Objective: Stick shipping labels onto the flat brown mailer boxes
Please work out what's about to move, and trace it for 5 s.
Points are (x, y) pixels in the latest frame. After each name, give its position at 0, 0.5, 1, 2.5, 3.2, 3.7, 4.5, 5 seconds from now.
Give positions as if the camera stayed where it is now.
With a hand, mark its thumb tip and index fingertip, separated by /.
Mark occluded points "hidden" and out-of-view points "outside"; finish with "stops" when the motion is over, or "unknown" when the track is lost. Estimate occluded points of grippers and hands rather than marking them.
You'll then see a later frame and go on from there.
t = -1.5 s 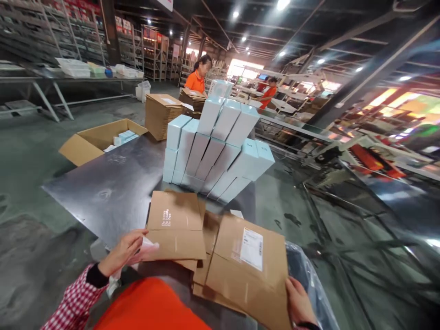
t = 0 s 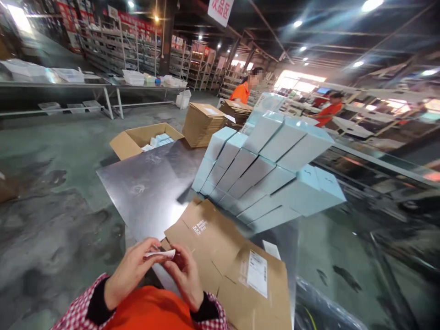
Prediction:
strip of shipping labels on backing paper: (159, 255) (171, 246) (171, 264) (162, 267) (155, 246) (157, 239) (150, 219) (154, 214)
flat brown mailer box: (205, 240) (205, 240) (205, 240) (251, 293) stops
white shipping label: hidden hidden (212, 229) (253, 272) stops
left hand: (163, 254)/(164, 249) (170, 245)/(172, 247) (170, 252)/(168, 256) (169, 264)/(167, 267) (162, 236)/(162, 239) (156, 228)/(160, 233) (149, 216)/(152, 211) (156, 212)/(160, 206)
right hand: (166, 260)/(166, 252) (188, 243)/(182, 246) (217, 226)/(222, 224) (284, 304)/(287, 300) (198, 252)/(210, 247) (157, 258)/(156, 241) (154, 220)/(156, 220) (162, 216)/(160, 218)

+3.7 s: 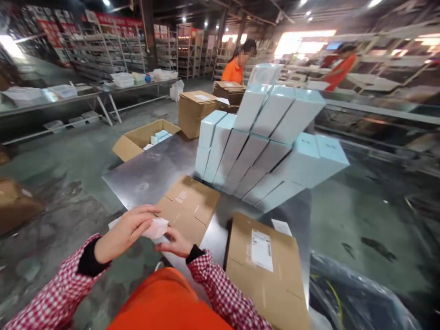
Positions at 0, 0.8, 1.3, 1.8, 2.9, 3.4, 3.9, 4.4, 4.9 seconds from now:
strip of shipping labels on backing paper: (155, 229) (151, 213) (155, 208) (163, 222) (158, 226) (156, 214) (145, 203) (126, 193) (137, 202)
flat brown mailer box: (187, 211) (187, 211) (187, 211) (187, 211) (187, 208) (249, 258) (242, 246) stops
white shipping label: hidden hidden hidden (197, 194) (198, 202) (262, 252) stops
left hand: (150, 218)/(156, 223) (150, 210)/(153, 206) (157, 206)/(161, 200) (156, 213)/(159, 216) (162, 212)/(162, 217) (162, 201)/(162, 209) (150, 192)/(153, 198) (122, 182)/(127, 175) (137, 200)/(141, 194)
right hand: (158, 246)/(158, 231) (154, 213)/(156, 213) (162, 209)/(162, 211) (199, 190)/(205, 187) (205, 225)/(211, 221) (272, 258)/(277, 254) (189, 208)/(200, 206) (135, 199)/(133, 202) (142, 201)/(143, 205)

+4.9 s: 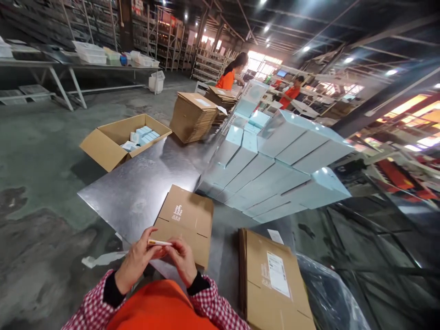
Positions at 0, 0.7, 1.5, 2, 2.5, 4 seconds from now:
strip of shipping labels on backing paper: (158, 247) (161, 250) (165, 253) (173, 259) (181, 245) (170, 253)
flat brown mailer box: (184, 225) (184, 225) (184, 225) (193, 228) (276, 276) (276, 276)
white shipping label: hidden (192, 211) (189, 211) (205, 218) (270, 261) (270, 261)
right hand: (166, 246)/(164, 247) (196, 205)/(200, 200) (209, 211)/(214, 209) (232, 250)/(232, 242) (229, 261)/(226, 239) (197, 207)/(200, 202)

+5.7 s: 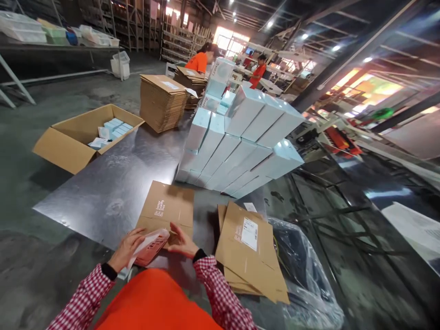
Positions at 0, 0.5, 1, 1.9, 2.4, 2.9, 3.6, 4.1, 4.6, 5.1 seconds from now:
strip of shipping labels on backing paper: (150, 247) (142, 237) (145, 243) (138, 255) (143, 251) (152, 242) (127, 248) (134, 239) (141, 229) (150, 236)
flat brown mailer box: (166, 213) (166, 213) (166, 213) (166, 213) (166, 217) (246, 248) (251, 249) stops
white shipping label: hidden hidden (163, 218) (171, 203) (171, 206) (245, 233) stops
left hand: (143, 237)/(147, 239) (142, 232)/(144, 224) (140, 232)/(140, 240) (143, 242)/(145, 247) (141, 237)/(143, 243) (150, 233)/(154, 239) (127, 253)/(132, 238) (134, 227)/(129, 240) (144, 225)/(144, 227) (141, 228)/(138, 241)
right hand: (170, 251)/(170, 227) (146, 237)/(145, 234) (176, 210)/(172, 213) (163, 206)/(167, 195) (186, 225)/(191, 217) (247, 235)/(251, 231) (124, 256)/(118, 251) (142, 234)/(143, 240) (150, 223)/(149, 227) (183, 198)/(180, 200)

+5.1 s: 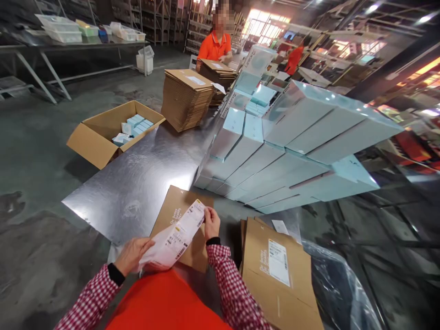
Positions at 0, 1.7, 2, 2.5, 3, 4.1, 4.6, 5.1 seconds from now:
strip of shipping labels on backing paper: (164, 250) (156, 259) (145, 246) (150, 251) (160, 260) (156, 257) (166, 268) (155, 267)
flat brown mailer box: (183, 226) (280, 282) (288, 285) (288, 285) (288, 285) (288, 285) hidden hidden
flat brown mailer box: hidden (181, 231) (181, 231) (181, 231) (181, 231) (182, 230) (280, 281) (284, 274)
white shipping label: (192, 218) (284, 264) (289, 270) (289, 270) (289, 270) (289, 270) hidden hidden
white shipping label: hidden hidden hidden hidden (192, 216) (187, 216) (280, 267) (283, 267)
left hand: (155, 241)/(151, 253) (164, 232)/(169, 232) (142, 211)/(146, 200) (151, 249)/(153, 236) (151, 251)/(150, 257) (158, 240)/(159, 245) (166, 251)/(160, 266) (155, 247)/(157, 224)
right hand: (202, 210)/(198, 211) (270, 259)/(278, 254) (148, 268)/(146, 260) (157, 251)/(157, 252) (196, 208)/(197, 205) (205, 236)/(211, 228) (276, 265)/(281, 252) (164, 268)/(156, 259)

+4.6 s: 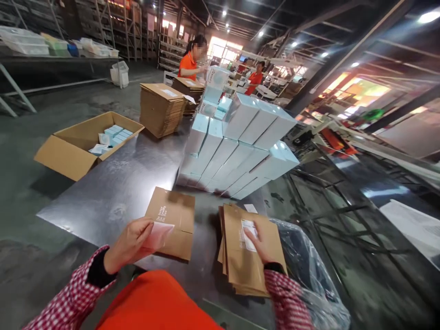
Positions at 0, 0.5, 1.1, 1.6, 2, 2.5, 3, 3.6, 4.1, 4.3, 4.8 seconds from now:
strip of shipping labels on backing paper: (155, 237) (146, 243) (151, 235) (154, 248) (144, 254) (144, 252) (156, 250) (133, 252) (140, 241) (141, 246) (144, 256)
flat brown mailer box: (170, 223) (170, 223) (170, 223) (170, 223) (170, 223) (168, 223) (240, 240) (253, 253) stops
white shipping label: hidden hidden hidden (172, 208) (171, 209) (169, 211) (236, 221) (246, 235) stops
left hand: (154, 223)/(150, 239) (144, 225)/(145, 208) (155, 227)/(150, 219) (143, 244)/(144, 247) (140, 243)/(145, 246) (140, 239)/(143, 242) (156, 230)/(156, 241) (130, 221)/(130, 204) (143, 234)/(142, 223) (144, 231)/(142, 224) (137, 246)/(137, 250)
right hand: (243, 229)/(247, 221) (154, 242)/(146, 238) (159, 228)/(156, 233) (177, 203)/(180, 198) (171, 210)/(179, 196) (189, 225)/(192, 223) (266, 246)/(268, 237) (146, 247)/(141, 242) (149, 236)/(149, 239) (153, 230)/(150, 234) (171, 210)/(176, 203)

